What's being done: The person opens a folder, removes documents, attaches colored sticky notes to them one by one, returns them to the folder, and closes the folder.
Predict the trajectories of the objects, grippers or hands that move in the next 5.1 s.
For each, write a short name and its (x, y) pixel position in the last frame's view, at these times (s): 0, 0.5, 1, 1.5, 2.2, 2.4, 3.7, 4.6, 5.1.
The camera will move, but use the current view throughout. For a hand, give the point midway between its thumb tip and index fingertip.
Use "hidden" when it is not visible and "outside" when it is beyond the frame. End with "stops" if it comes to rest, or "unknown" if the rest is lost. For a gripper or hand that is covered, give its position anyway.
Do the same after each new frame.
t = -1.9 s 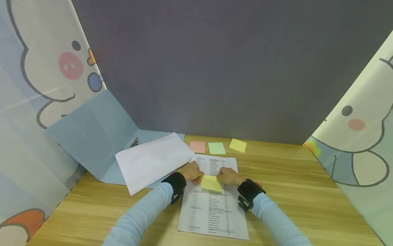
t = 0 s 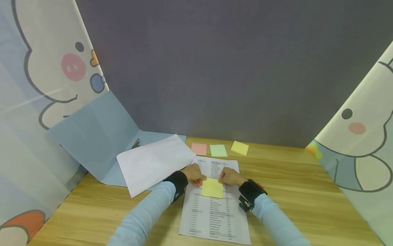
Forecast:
left hand: (203, 184) (203, 186) (203, 188) (204, 188) (208, 187) (206, 184) (205, 188) (204, 189) (202, 192)

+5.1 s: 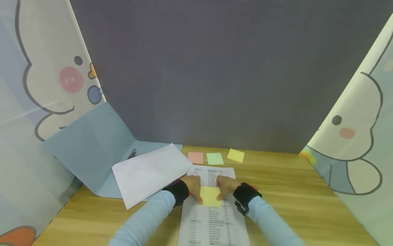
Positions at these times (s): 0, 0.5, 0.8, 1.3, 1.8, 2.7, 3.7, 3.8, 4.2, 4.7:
printed document pages: (214, 209) (214, 209) (214, 209) (213, 208) (213, 208) (213, 208) (213, 207) (213, 208) (216, 214) (237, 243)
white sheet with pink and green notes: (150, 173) (150, 173) (150, 173) (150, 173) (150, 173) (149, 172) (177, 164) (186, 170) (213, 183) (214, 202)
left hand: (199, 200) (197, 224) (195, 232) (195, 234) (192, 221) (109, 176) (158, 166) (171, 173) (215, 209) (230, 236)
right hand: (217, 197) (229, 199) (241, 197) (238, 213) (236, 218) (236, 218) (235, 218) (235, 218) (236, 218) (241, 210)

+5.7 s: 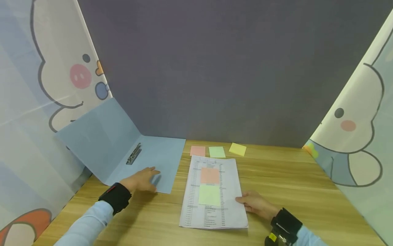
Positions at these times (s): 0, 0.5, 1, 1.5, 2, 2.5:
white sheet with pink and green notes: (214, 191) (214, 188) (214, 188) (224, 182) (205, 191) (196, 197)
light blue folder with metal clip: (120, 156) (120, 156) (117, 171) (123, 181) (136, 189) (137, 188)
left hand: (156, 186) (144, 187) (146, 203) (154, 224) (160, 235) (146, 230)
right hand: (236, 204) (236, 201) (237, 200) (246, 197) (228, 202) (218, 206)

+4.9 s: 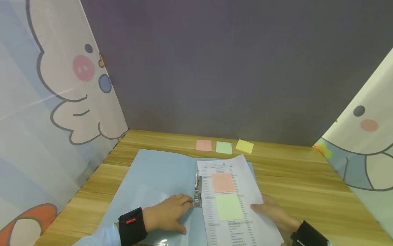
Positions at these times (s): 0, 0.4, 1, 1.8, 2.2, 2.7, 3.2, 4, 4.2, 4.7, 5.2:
left hand: (190, 226) (193, 230) (191, 220) (200, 219) (201, 221) (200, 219) (203, 226) (203, 227) (202, 228) (199, 234) (198, 211)
right hand: (251, 203) (252, 205) (252, 210) (258, 207) (260, 208) (259, 207) (259, 204) (222, 206) (219, 207) stops

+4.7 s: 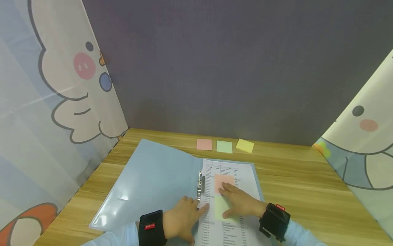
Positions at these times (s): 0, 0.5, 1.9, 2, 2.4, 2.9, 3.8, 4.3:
left hand: (202, 232) (202, 209) (199, 185) (199, 189) (197, 197) (196, 200) (200, 199) (200, 198)

